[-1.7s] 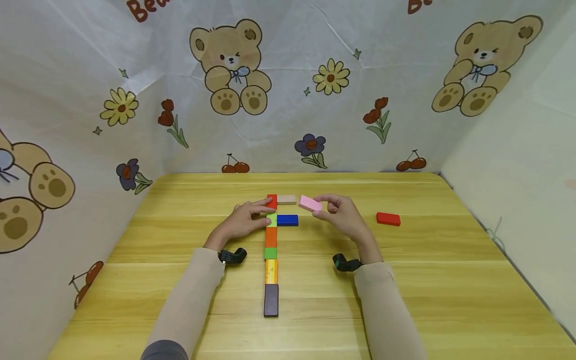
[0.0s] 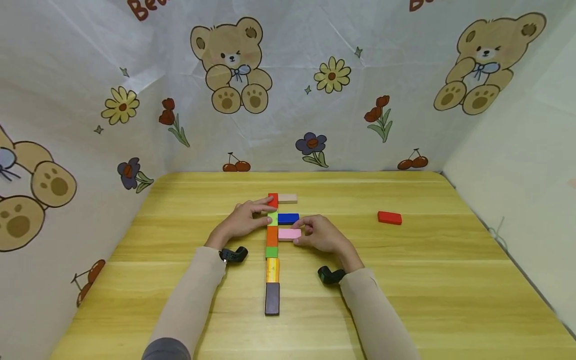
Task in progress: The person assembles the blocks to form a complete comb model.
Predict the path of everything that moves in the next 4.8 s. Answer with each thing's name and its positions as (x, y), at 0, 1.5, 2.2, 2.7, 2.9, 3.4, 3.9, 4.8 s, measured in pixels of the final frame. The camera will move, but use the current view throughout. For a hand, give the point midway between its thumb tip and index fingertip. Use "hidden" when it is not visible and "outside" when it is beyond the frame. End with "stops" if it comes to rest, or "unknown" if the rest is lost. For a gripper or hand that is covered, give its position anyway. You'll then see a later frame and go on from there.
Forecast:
right hand: (296, 237) (297, 235) (326, 221) (358, 214) (372, 213) (400, 206) (400, 213) (395, 220)

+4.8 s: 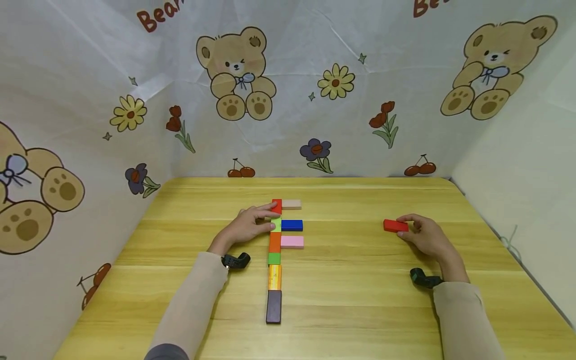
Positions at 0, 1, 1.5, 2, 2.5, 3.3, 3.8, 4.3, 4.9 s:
red rectangular block: (396, 226) (393, 225) (387, 219) (380, 212) (370, 208) (337, 218) (313, 233) (298, 252) (295, 260)
right hand: (401, 227) (398, 227) (393, 223) (387, 215) (377, 212) (342, 221) (318, 236) (303, 256) (300, 262)

